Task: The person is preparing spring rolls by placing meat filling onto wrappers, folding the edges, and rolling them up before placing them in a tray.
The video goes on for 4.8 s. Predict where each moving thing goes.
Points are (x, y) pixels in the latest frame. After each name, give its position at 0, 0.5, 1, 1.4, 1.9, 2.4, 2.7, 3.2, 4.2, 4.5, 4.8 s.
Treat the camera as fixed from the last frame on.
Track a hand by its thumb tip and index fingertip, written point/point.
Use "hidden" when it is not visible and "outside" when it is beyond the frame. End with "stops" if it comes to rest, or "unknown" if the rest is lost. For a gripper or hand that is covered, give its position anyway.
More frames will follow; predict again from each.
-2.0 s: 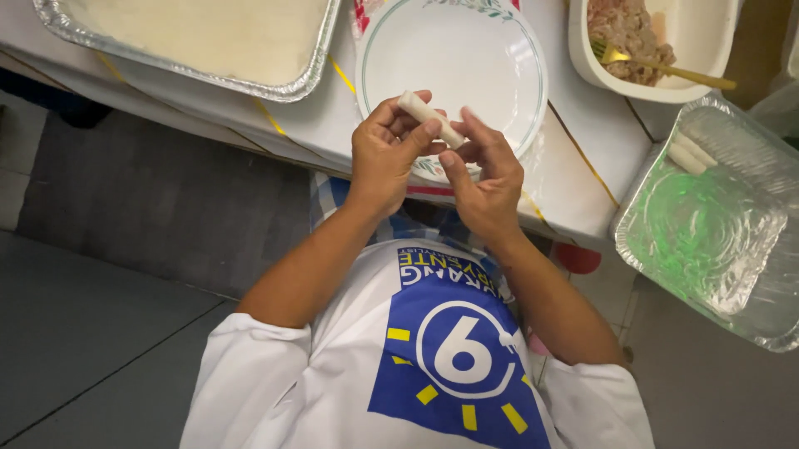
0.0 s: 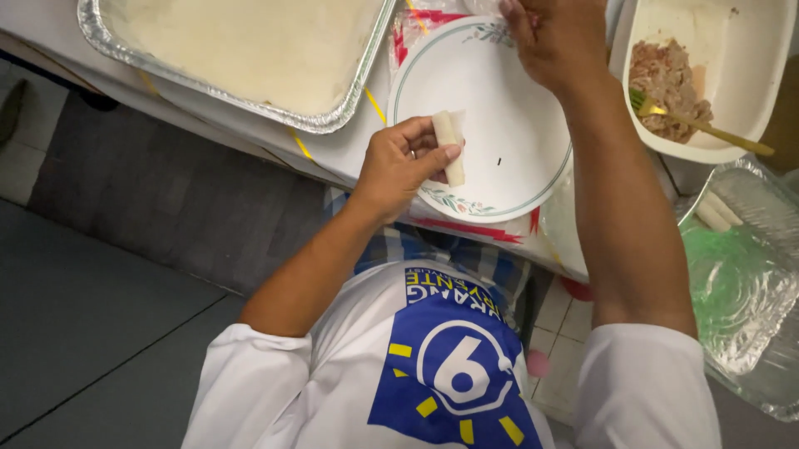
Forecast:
white spring roll: (448, 148) (458, 153) (470, 173) (467, 172) (469, 167) (464, 174) (471, 185) (475, 205) (475, 212) stops
left hand: (457, 149)/(457, 126) (469, 156)/(465, 131) (483, 179)/(478, 146) (482, 176)/(476, 143) (476, 175)/(467, 143) (472, 176)/(460, 143) (479, 189)/(463, 167) (476, 223)/(489, 173) (481, 224)/(488, 200) (471, 219)/(479, 204) (470, 222)/(475, 200)
right hand: outside/(524, 34) (501, 118)/(484, 117) (490, 137)/(481, 141) (493, 167)/(484, 150) (485, 183)/(480, 145) (465, 211)/(507, 156) (475, 203)/(485, 176) (477, 211)/(484, 199) (482, 221)/(490, 208) (475, 232)/(496, 193) (476, 221)/(484, 207)

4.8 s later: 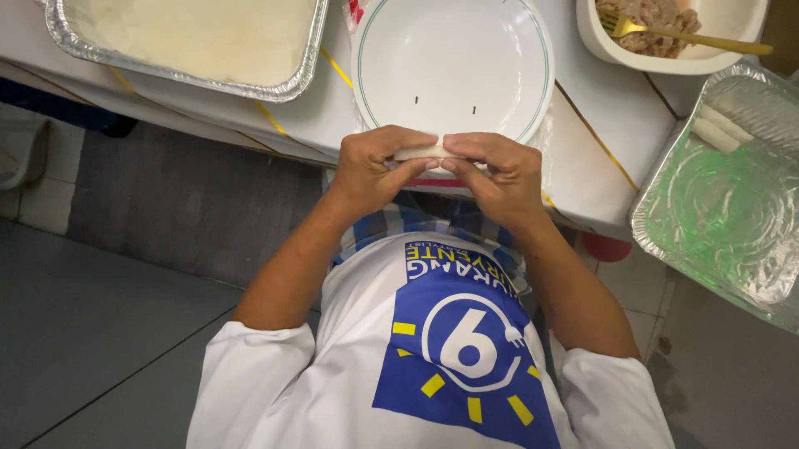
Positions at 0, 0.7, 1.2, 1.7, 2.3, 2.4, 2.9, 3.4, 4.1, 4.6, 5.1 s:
white spring roll: (432, 151) (433, 152) (434, 153) (435, 154) (430, 154) (430, 154) (428, 162) (422, 164) (433, 166) (429, 156) (427, 163)
left hand: (435, 162)/(435, 138) (435, 159)/(437, 139) (438, 162)/(440, 141) (436, 164)/(436, 142) (430, 161)/(429, 142) (430, 160)/(429, 142) (431, 168)/(427, 147) (426, 170)/(428, 146) (428, 169)/(430, 149) (435, 168)/(427, 123) (434, 169)/(434, 146)
right hand: (442, 162)/(447, 144) (447, 168)/(472, 113) (444, 162)/(451, 136) (445, 160)/(448, 144) (441, 170)/(456, 120) (441, 169)/(458, 116) (445, 174)/(448, 152) (439, 180)/(438, 156) (437, 172)/(441, 156) (437, 164)/(443, 146) (434, 169)/(439, 151)

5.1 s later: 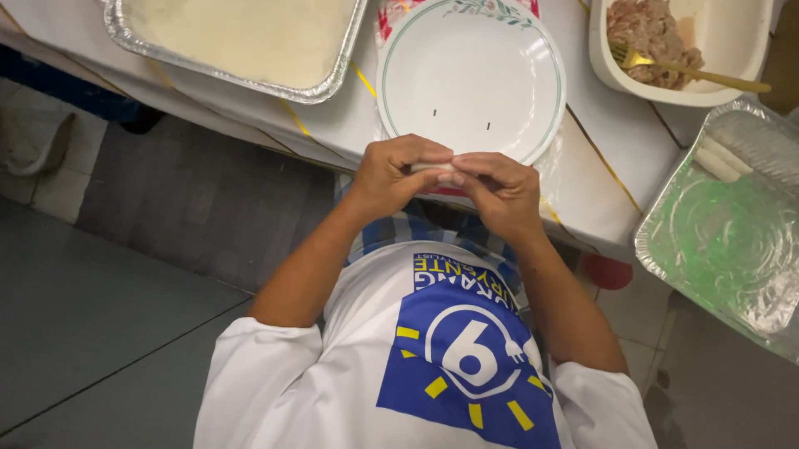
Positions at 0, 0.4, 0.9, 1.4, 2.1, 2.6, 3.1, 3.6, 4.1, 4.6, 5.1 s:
white spring roll: (443, 170) (438, 164) (440, 165) (442, 168) (439, 172) (442, 173) (537, 182) (707, 188) (698, 177) (692, 174) (692, 174)
left hand: (449, 176)/(451, 154) (443, 167)/(440, 148) (444, 169)/(444, 149) (447, 177)/(450, 158) (442, 180)/(442, 157) (444, 176)/(447, 157) (463, 190)/(460, 121) (489, 191)/(489, 134) (506, 199)/(513, 145) stops
right hand: (449, 176)/(455, 159) (458, 174)/(472, 147) (449, 174)/(453, 158) (452, 172)/(454, 149) (450, 173)/(447, 162) (459, 175)/(459, 165) (571, 187)/(575, 178) (736, 194)/(740, 190) (732, 182)/(736, 185) (718, 195)/(733, 183) (712, 191)/(738, 181)

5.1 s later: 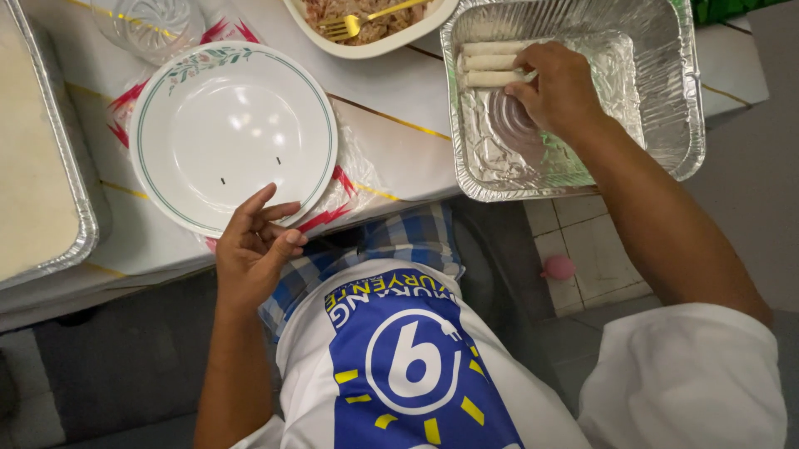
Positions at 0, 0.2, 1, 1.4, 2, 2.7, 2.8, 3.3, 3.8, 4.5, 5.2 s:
foil tray for finished rolls: (572, 95) (572, 95) (573, 99) (570, 108) (572, 108) (575, 109) (575, 110) (575, 109) (569, 118) (560, 122) (560, 122)
left hand: (296, 233)/(274, 188) (298, 236)/(277, 190) (471, 212)/(482, 185) (459, 200)/(466, 175) (464, 202)/(467, 176) (465, 201)/(469, 176) (466, 201)/(469, 175) (466, 203)/(468, 177) (447, 200)/(454, 174) (444, 208)/(449, 172) (437, 233)/(432, 196)
right hand: (505, 91)/(517, 70) (503, 89)/(515, 77) (497, 98)/(525, 57) (499, 99)/(527, 60) (486, 94)/(528, 57) (490, 96)/(533, 61) (499, 102)/(535, 62) (503, 93)/(529, 54) (520, 125)/(539, 62) (498, 221)/(516, 211) (484, 223)/(503, 215)

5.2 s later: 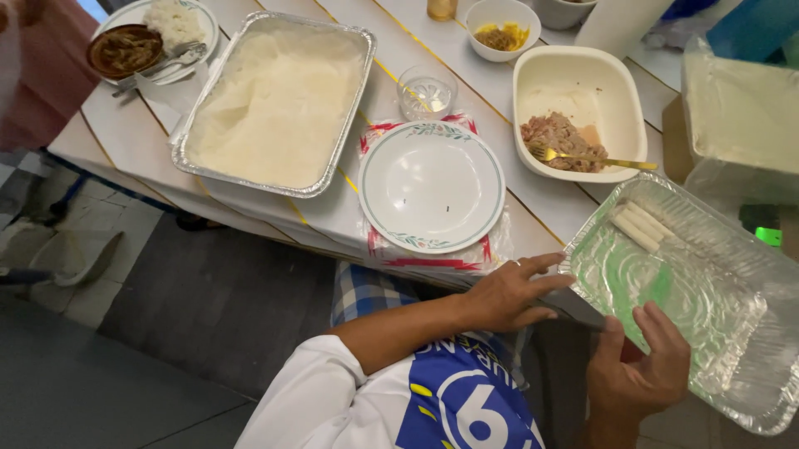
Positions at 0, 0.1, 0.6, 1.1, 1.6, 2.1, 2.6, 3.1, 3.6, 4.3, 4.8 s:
left hand: (553, 315)/(572, 280) (553, 314)/(570, 278) (561, 312)/(578, 275) (564, 303)/(574, 265) (565, 296)/(577, 260) (566, 302)/(581, 268) (568, 307)/(586, 278) stops
right hand: (618, 315)/(640, 315) (618, 314)/(640, 315) (607, 315)/(631, 310) (598, 313)/(623, 306) (613, 311)/(640, 304) (715, 299)/(733, 282) (701, 266)/(720, 237) (688, 231)/(696, 213) (625, 237)/(646, 227) (654, 256)/(681, 233) (650, 253)/(672, 230)

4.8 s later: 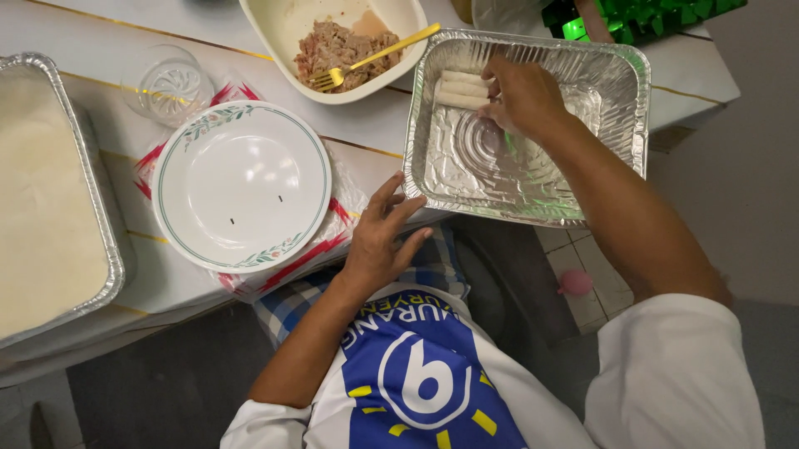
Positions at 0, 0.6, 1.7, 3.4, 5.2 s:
left hand: (429, 230)/(423, 201) (429, 233)/(424, 204) (415, 238)/(406, 209) outside outside
right hand: (479, 120)/(485, 84) (487, 123)/(487, 82) (528, 126)/(531, 90) (307, 243)/(310, 217) (314, 236)/(321, 210)

